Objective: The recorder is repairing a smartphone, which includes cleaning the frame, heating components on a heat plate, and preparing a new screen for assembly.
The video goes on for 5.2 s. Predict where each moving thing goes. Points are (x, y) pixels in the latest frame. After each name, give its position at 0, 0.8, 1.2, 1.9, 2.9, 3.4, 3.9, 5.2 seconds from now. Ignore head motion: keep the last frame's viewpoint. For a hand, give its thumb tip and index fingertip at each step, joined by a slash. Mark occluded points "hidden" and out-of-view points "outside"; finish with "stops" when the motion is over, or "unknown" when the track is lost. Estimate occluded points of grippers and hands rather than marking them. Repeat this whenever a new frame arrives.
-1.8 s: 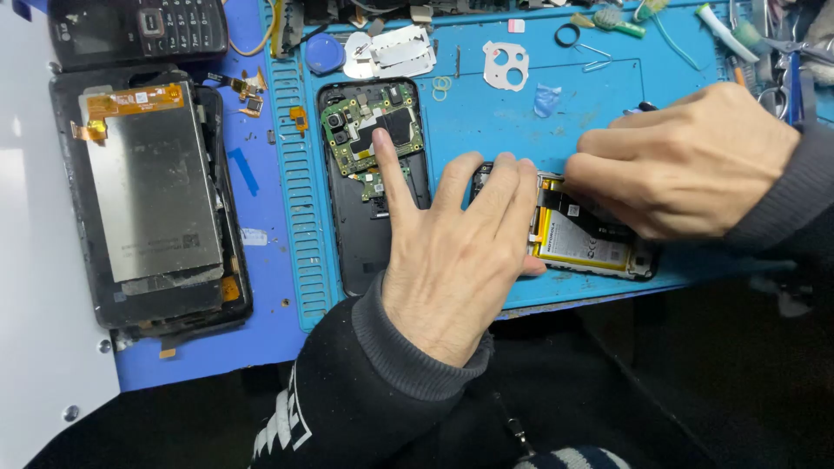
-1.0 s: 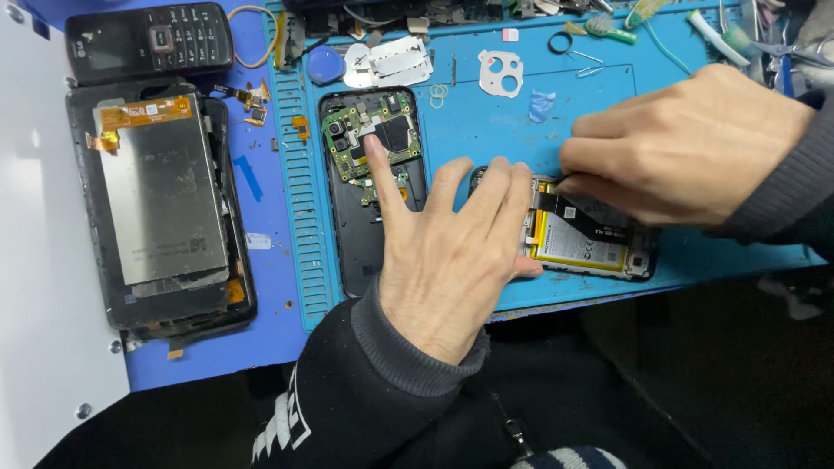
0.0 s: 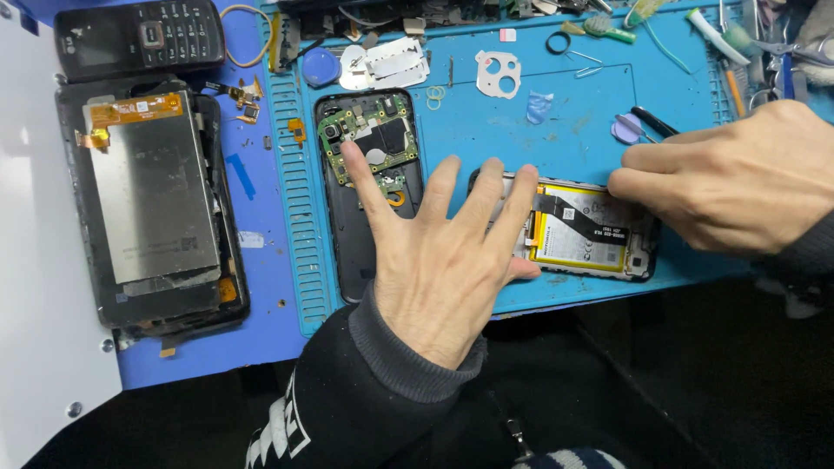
left hand: (536, 271)/(524, 164) (528, 275)/(528, 170) (547, 279)/(544, 165) (537, 277)/(519, 161) (535, 268)/(503, 161) (526, 265)/(530, 226) (553, 303)/(546, 269) (580, 313)/(553, 248)
right hand: (671, 204)/(626, 184) (622, 204)/(597, 181) (591, 189)/(568, 172) (588, 195)/(561, 164) (607, 190)/(575, 176) (603, 194)/(585, 178) (599, 195)/(591, 177) (602, 199)/(585, 187)

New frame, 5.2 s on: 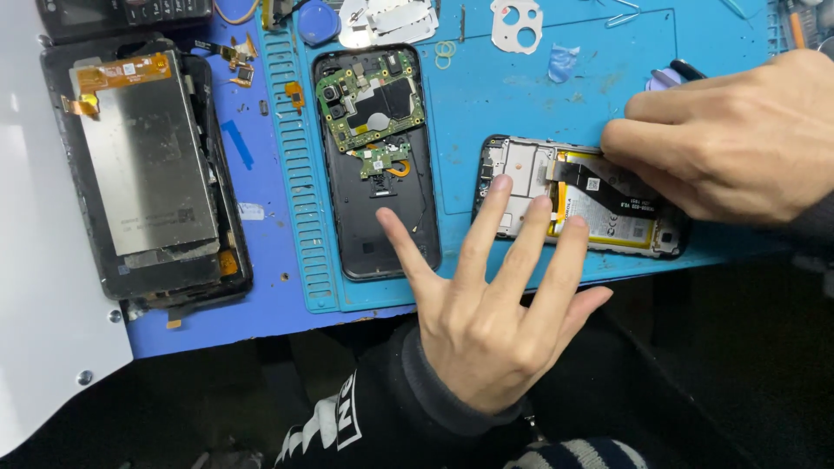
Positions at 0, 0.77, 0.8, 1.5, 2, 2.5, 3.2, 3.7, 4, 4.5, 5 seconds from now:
left hand: (600, 293)/(577, 221) (579, 265)/(552, 219) (577, 264)/(545, 225) (562, 254)/(554, 139) (566, 254)/(546, 129) (572, 252)/(541, 141) (599, 257)/(579, 148) (593, 251)/(567, 149) (590, 256)/(565, 153) (570, 274)/(559, 118) (544, 278)/(515, 118)
right hand: (636, 165)/(617, 151) (629, 164)/(624, 149) (629, 164)/(626, 149) (622, 169)/(644, 143) (728, 139)/(740, 87) outside (620, 171)/(614, 139) (656, 181)/(624, 141) (701, 185)/(696, 153) (710, 187)/(700, 197) (681, 179)/(686, 157)

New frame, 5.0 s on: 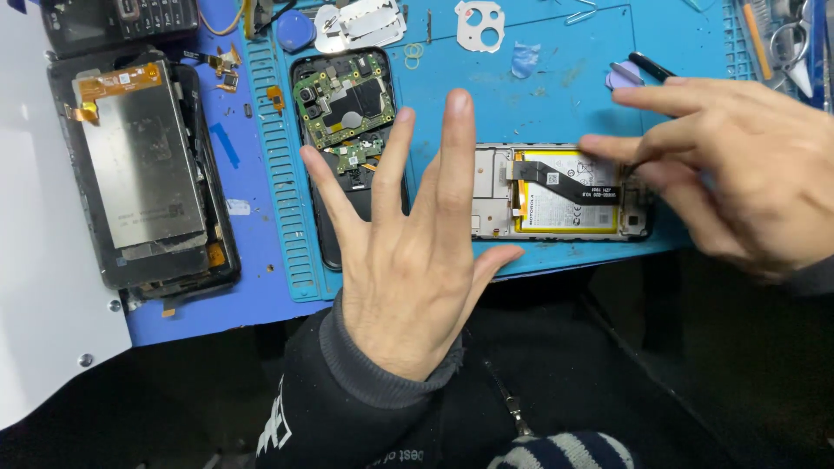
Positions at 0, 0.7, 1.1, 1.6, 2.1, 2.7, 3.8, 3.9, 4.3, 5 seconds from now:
smartphone screen and frame assembly: (547, 191) (564, 200) (561, 198) (584, 197) (576, 198) (553, 202) (551, 208) (567, 187) (651, 148) (588, 158)
left hand: (517, 267)/(455, 113) (608, 258)/(630, 167) (612, 250)/(612, 167) (555, 219)/(559, 139) (579, 250)/(591, 135) (630, 315)/(628, 204) (463, 363)/(459, 352) (445, 353)/(436, 342) (495, 370)/(482, 324) (517, 365)/(552, 371)
right hand: (645, 168)/(647, 147) (706, 128)/(698, 99) (726, 195)/(723, 154) (661, 193)/(664, 159) (603, 246)/(612, 178) (690, 203)/(719, 192) (569, 252)/(578, 155) (591, 264)/(636, 129) (775, 146)/(598, 168) (695, 144)/(544, 140)

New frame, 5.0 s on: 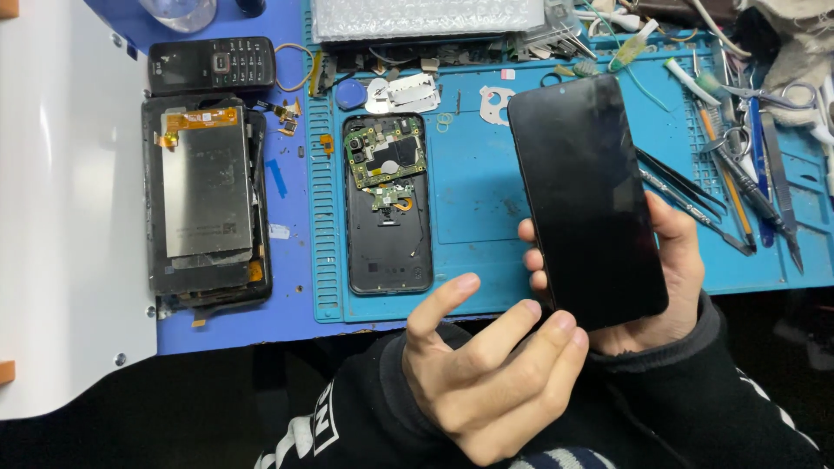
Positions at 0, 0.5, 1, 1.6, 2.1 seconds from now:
smartphone screen and frame assembly: (586, 202) (588, 203) (575, 243) (565, 261) (573, 252)
left hand: (546, 347)/(578, 344) (547, 350)/(572, 350) (572, 359)/(572, 328) (543, 312)/(524, 207) (541, 307)/(544, 200)
right hand: (665, 192)/(551, 188) (666, 194)/(547, 207) (654, 217)/(552, 228) (675, 191)/(619, 202) (696, 219)/(662, 187)

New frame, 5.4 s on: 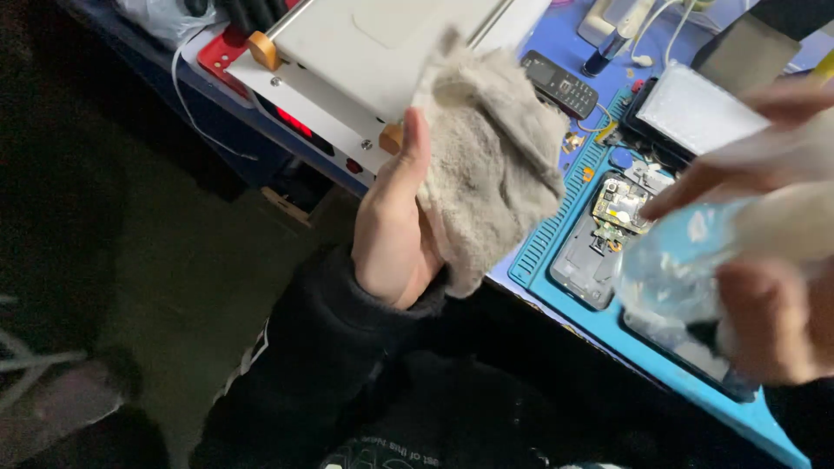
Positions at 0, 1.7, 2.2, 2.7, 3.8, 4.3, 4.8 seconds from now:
smartphone screen and frame assembly: (688, 354) (688, 354) (688, 354) (688, 354) (693, 341) (690, 340) (678, 337)
gray cleaning cloth: (485, 163) (522, 201) (662, 406) outside (730, 392) (730, 416) (724, 365)
clear spray bottle: (710, 250) (582, 35) (582, 35) hidden hidden hidden hidden
left hand: (413, 122)/(475, 112) (486, 158)/(548, 143) (741, 342)/(727, 244) outside (707, 384)/(760, 298) (702, 381)/(755, 298) (690, 383)/(761, 288)

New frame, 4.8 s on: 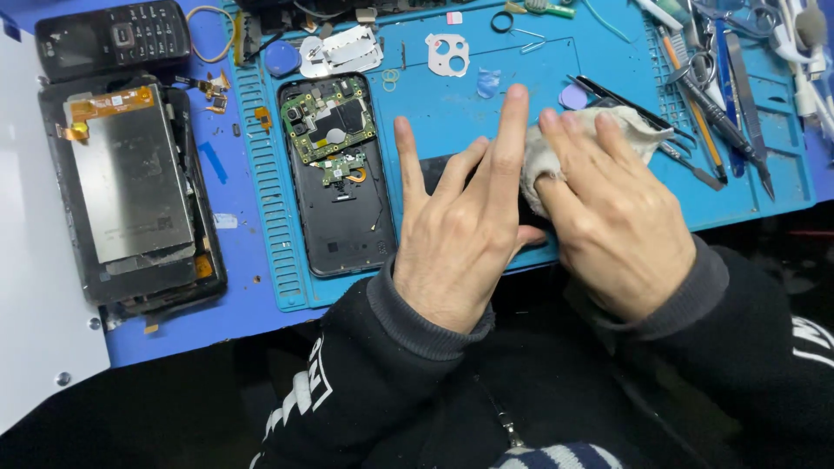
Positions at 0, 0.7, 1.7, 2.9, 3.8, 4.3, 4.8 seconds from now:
smartphone screen and frame assembly: (502, 193) (491, 194) (512, 197) (511, 192) (505, 201) (519, 202) (511, 204)
gray cleaning cloth: (586, 151) (546, 158) (476, 176) (479, 206) (535, 180) (600, 177) (543, 180)
left hand: (537, 241)/(512, 101) (443, 261)/(391, 136) (462, 275)/(374, 131) (452, 266)/(377, 131) (464, 267)/(391, 138) (467, 270)/(399, 133) (462, 268)/(410, 149)
right hand: (569, 232)/(552, 192) (537, 222)/(517, 190) (473, 244)/(457, 218) (479, 261)/(457, 231) (530, 237)/(513, 209) (565, 221)/(554, 193) (538, 232)/(529, 204)

